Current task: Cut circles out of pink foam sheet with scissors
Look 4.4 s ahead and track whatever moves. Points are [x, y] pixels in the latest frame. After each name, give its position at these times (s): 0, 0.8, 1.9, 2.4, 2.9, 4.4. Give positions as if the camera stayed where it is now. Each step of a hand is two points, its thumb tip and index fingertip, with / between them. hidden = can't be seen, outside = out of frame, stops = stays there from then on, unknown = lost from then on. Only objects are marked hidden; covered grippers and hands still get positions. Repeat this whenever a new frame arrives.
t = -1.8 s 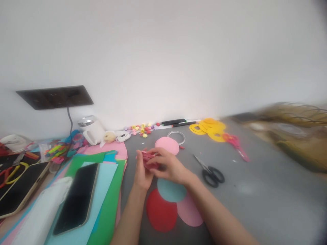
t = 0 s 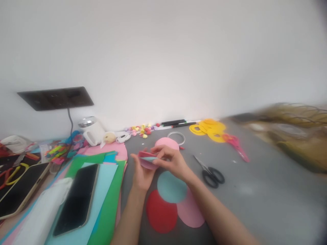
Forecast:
left hand: [132, 152]/[147, 146] [135, 151]/[143, 149] [139, 151]/[146, 147] [137, 151]/[147, 146] [139, 151]/[147, 147] [142, 151]/[148, 147]
right hand: [153, 162]/[158, 164] [164, 157]/[163, 154] [159, 160]/[153, 159] [153, 167]/[151, 156] [155, 166]/[152, 155] [170, 147]/[167, 148]

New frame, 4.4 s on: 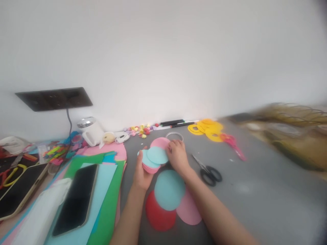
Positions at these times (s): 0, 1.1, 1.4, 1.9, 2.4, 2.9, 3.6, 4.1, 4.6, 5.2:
stack of paper circles: [152, 160] [152, 158] [147, 154] [147, 156] [146, 158] [148, 162] [148, 163] [149, 165] [148, 164] [146, 162]
light blue paper circle: [170, 189] [170, 189] [170, 189] [170, 189] [170, 189] [170, 189] [170, 177] [149, 164] [148, 163] [146, 162]
pink paper circle: [189, 207] [189, 207] [189, 207] [189, 207] [189, 207] [189, 207] [189, 207] [189, 207] [188, 212] [165, 179]
left hand: [142, 150]/[147, 147] [151, 160]/[147, 147] [144, 157]/[141, 147] [141, 156]/[139, 147] [142, 155]/[142, 146] [141, 155]/[141, 146] [140, 155]/[143, 145] [142, 155]/[144, 147] [137, 154]/[144, 147] [139, 156]/[144, 150]
right hand: [169, 147]/[166, 148] [168, 144]/[165, 145] [172, 142]/[171, 135] [169, 145]/[166, 134] [161, 156]/[150, 144] [167, 157]/[163, 153] [176, 169]/[173, 167] [156, 155]/[150, 151] [197, 210]/[185, 191] [168, 177]/[167, 170]

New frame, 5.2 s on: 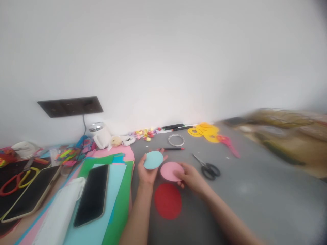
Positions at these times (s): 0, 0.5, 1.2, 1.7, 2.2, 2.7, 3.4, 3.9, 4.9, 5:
stack of paper circles: [153, 160] [156, 161] [154, 160] [155, 161] [154, 161] [154, 161] [157, 157] [162, 155] stops
pink paper circle: [172, 171] [162, 164] hidden hidden hidden hidden hidden hidden hidden hidden
red paper circle: [168, 201] [168, 201] [167, 201] [166, 204] [173, 170] [158, 162] hidden hidden hidden hidden
left hand: [147, 154]/[151, 150] [149, 154]/[156, 148] [143, 152]/[149, 148] [144, 152]/[150, 147] [145, 152]/[150, 147] [145, 152]/[151, 147] [164, 160]/[153, 146] [174, 162]/[151, 143] [169, 159]/[167, 147] [168, 159]/[169, 148]
right hand: [174, 172]/[172, 167] [166, 154]/[161, 161] [175, 223]/[166, 189] [179, 224]/[166, 194] [181, 171]/[175, 170] [162, 159]/[159, 150] [162, 150]/[158, 145] [159, 156]/[157, 148] [159, 162]/[163, 146] [158, 163]/[162, 147]

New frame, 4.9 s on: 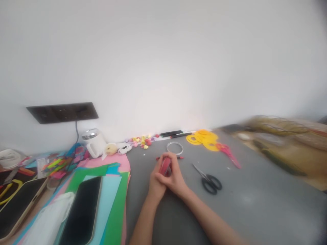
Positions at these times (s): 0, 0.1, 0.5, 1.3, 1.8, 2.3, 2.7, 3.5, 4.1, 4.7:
stack of paper circles: [165, 166] [163, 167] [165, 166] [170, 161] [169, 162] [168, 163] [167, 165] [166, 174] [158, 173] [161, 174]
left hand: [169, 171]/[166, 157] [168, 170]/[168, 158] [166, 170]/[168, 161] [148, 167]/[145, 160] [210, 232]/[201, 198] [184, 230]/[188, 217] [154, 189]/[148, 177] [161, 184]/[163, 170] [159, 180]/[161, 168] [162, 182]/[164, 168]
right hand: [158, 174]/[163, 156] [157, 175]/[161, 157] [159, 172]/[163, 159] [175, 156]/[175, 153] unknown

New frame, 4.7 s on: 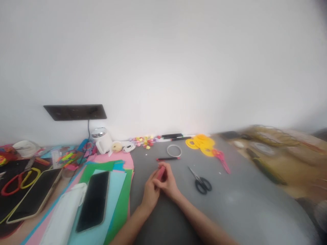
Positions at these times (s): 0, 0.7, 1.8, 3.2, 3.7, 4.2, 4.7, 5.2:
stack of paper circles: [160, 174] [169, 188] [154, 179] [157, 180] [157, 180] [157, 180] [157, 180] [159, 177]
black-handled scissors: [201, 182] [201, 182] [201, 182] [201, 182] [201, 182] [199, 184] [197, 185] [176, 169]
left hand: [161, 181]/[164, 169] [172, 205]/[171, 164] [140, 175]/[134, 162] [98, 224]/[105, 233] [97, 220]/[100, 222] unknown
right hand: [155, 180]/[159, 166] [173, 179]/[156, 179] [162, 177]/[157, 173] [201, 183]/[197, 177] [203, 189]/[198, 182] [202, 188]/[201, 180] [196, 179]/[190, 173] [175, 164]/[173, 163]

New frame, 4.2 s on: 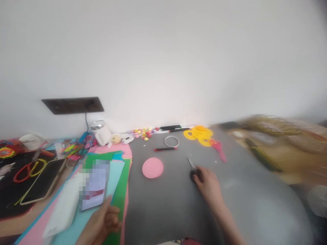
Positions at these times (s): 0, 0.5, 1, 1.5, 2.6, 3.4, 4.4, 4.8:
black-handled scissors: [194, 172] [191, 172] [171, 158] [171, 156] [178, 155] stops
right hand: [196, 175]/[196, 168] [189, 166]/[185, 161] [170, 154]/[169, 153] [170, 153]/[169, 152] [176, 148]/[174, 149] [175, 151]/[175, 150] stops

